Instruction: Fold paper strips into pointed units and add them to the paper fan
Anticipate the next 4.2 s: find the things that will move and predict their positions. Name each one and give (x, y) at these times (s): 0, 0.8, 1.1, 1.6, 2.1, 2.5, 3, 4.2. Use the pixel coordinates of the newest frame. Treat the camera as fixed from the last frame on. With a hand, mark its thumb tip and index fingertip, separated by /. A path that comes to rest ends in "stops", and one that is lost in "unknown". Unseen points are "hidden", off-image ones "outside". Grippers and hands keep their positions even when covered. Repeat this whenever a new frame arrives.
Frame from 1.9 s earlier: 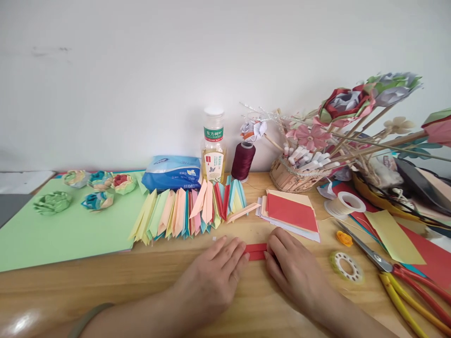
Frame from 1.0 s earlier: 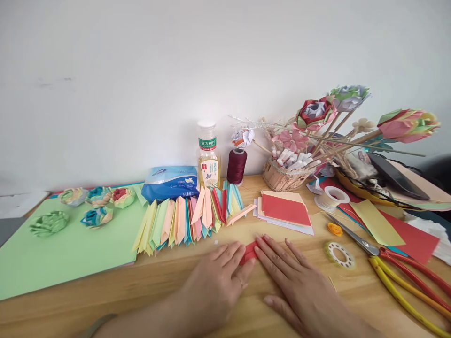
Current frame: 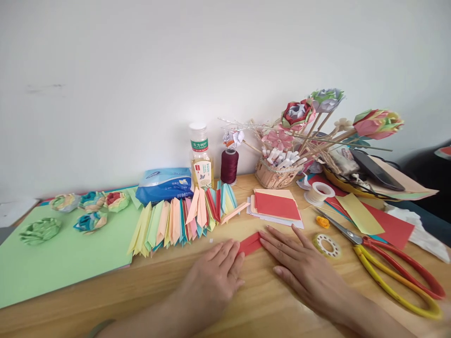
red folded paper strip: (250, 244) (245, 247) (243, 249) (244, 255) (243, 254) (241, 253) (246, 249) (236, 245)
left hand: (245, 276)/(244, 255) (240, 278)/(249, 262) (241, 272)/(248, 264) (239, 262)/(240, 267) (227, 255)/(231, 260) (228, 254)/(238, 254) (239, 252)/(231, 264) (233, 246)/(231, 249)
right hand: (274, 267)/(258, 239) (266, 287)/(250, 243) (263, 296)/(248, 248) (258, 259)/(250, 262) (253, 243)/(254, 249) (250, 242)/(253, 246) (247, 240)/(255, 241) (238, 251)/(244, 263)

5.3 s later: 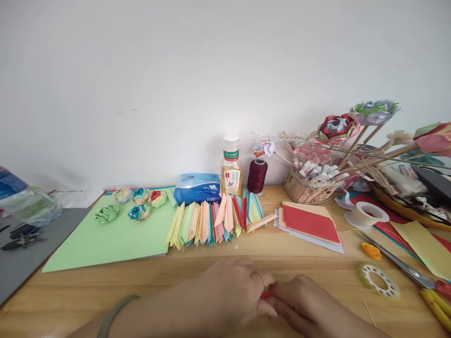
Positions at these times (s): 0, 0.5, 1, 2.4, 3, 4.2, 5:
red folded paper strip: (267, 294) (283, 317) (293, 309) (245, 213) stops
red rectangular paper sheet: (310, 223) (310, 223) (310, 223) (310, 223) (306, 220) (279, 288) (278, 283)
peach folded paper unit: (262, 223) (262, 223) (262, 223) (268, 235) hidden hidden hidden
left hand: (276, 314)/(266, 300) (275, 327)/(267, 317) (258, 292)/(259, 312) (218, 232)/(221, 226) (226, 236)/(231, 236) (261, 299)/(266, 313) (246, 287)/(257, 294)
right hand: (262, 297)/(261, 324) (293, 326)/outside (312, 323)/(283, 306) (276, 227)/(266, 229) (308, 219)/(301, 214) (311, 296)/(297, 296) (301, 278)/(296, 270)

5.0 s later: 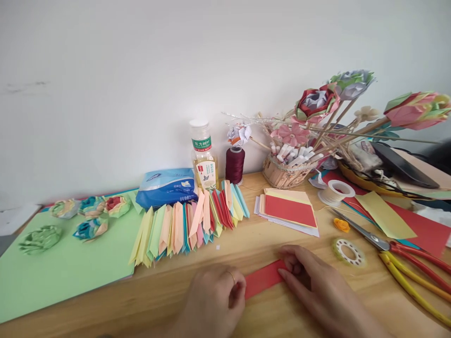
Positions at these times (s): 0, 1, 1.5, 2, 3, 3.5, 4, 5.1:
red rectangular paper sheet: (262, 278) (263, 277) (266, 282) (289, 281) outside outside outside outside
left hand: (230, 289)/(242, 294) (234, 291)/(257, 278) (254, 309)/(261, 286) (226, 324)/(242, 301) (209, 330)/(251, 329) (211, 331)/(250, 329) (211, 326)/(242, 325) outside
right hand: (283, 266)/(279, 257) (284, 262)/(280, 257) outside/(259, 289) (302, 312)/(288, 262) outside/(272, 292) (287, 334)/(268, 291) (271, 305)/(267, 284) outside

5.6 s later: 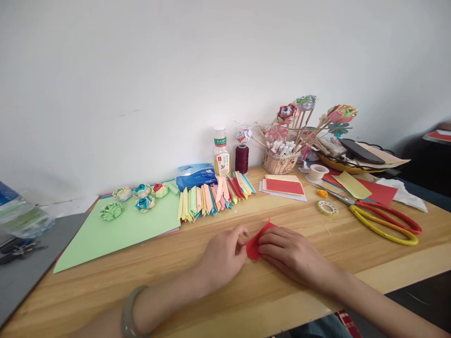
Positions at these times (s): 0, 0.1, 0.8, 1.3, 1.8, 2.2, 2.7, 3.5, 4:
red rectangular paper sheet: (258, 242) (259, 241) (258, 236) (257, 235) (257, 236) (262, 243) (277, 266) (273, 267) (272, 270)
left hand: (241, 248)/(249, 238) (241, 248)/(253, 246) (247, 262)/(249, 264) (248, 262)/(255, 259) (253, 262)/(253, 262) (245, 251)/(251, 245) (248, 254)/(255, 249) stops
right hand: (263, 251)/(257, 254) (263, 252)/(257, 257) (263, 249)/(264, 258) (263, 247)/(266, 254) (262, 246)/(265, 246) (266, 276)/(252, 254) (264, 237)/(258, 235) (264, 240)/(257, 244) (264, 249)/(258, 250)

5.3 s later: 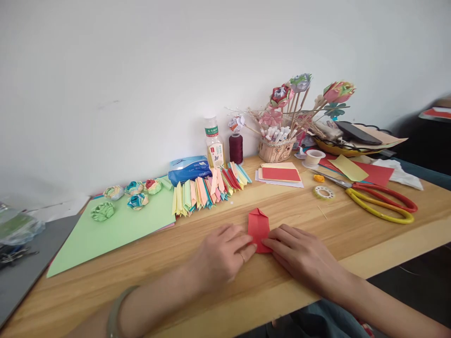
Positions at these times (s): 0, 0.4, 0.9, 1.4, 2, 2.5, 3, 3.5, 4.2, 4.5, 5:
red rectangular paper sheet: (259, 232) (259, 232) (260, 232) (260, 232) (263, 232) (267, 255) (271, 248) (269, 252) (270, 251) (271, 251) (258, 232)
left hand: (247, 248)/(256, 243) (251, 255)/(255, 252) (252, 256)/(253, 257) (251, 258)/(253, 255) (253, 255)/(254, 252) (249, 248)/(252, 241) (246, 240)/(252, 236) (246, 239)/(251, 234) (241, 240)/(255, 236) (241, 239)/(253, 235) (248, 247)/(247, 248)
right hand: (272, 247)/(263, 247) (271, 245)/(267, 253) (265, 240)/(269, 251) (268, 240)/(271, 248) (283, 243)/(265, 247) (263, 246)/(260, 253) (262, 224)/(259, 225) (263, 230)/(260, 237) (265, 233)/(257, 236) (276, 235)/(267, 240) (290, 252)/(281, 251)

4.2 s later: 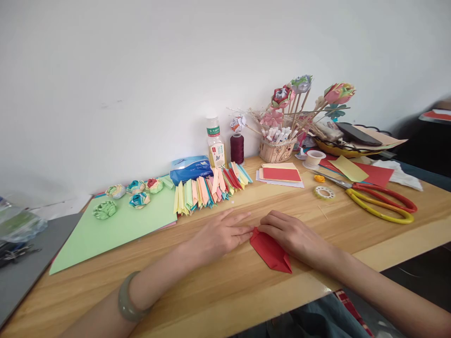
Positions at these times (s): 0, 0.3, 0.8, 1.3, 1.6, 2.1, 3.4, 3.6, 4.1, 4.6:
red rectangular paper sheet: (271, 250) (272, 249) (259, 231) (262, 237) (264, 236) (263, 234) (260, 233) (260, 233) (261, 233) (264, 232)
left hand: (242, 238)/(256, 235) (242, 238)/(254, 234) (250, 245)/(248, 247) (255, 247)/(251, 246) (255, 245)/(249, 248) (251, 240)/(249, 246) (248, 237)/(248, 244) (246, 237)/(248, 244) (246, 238)/(245, 243) (254, 242)/(269, 245)
right hand: (266, 232)/(258, 235) (276, 234)/(267, 239) (291, 250)/(282, 250) (283, 236)/(278, 238) (284, 245)/(279, 244) (283, 242)/(280, 244) (275, 232)/(280, 240) (275, 232)/(281, 240) (277, 231)/(283, 236) (288, 240)/(275, 244)

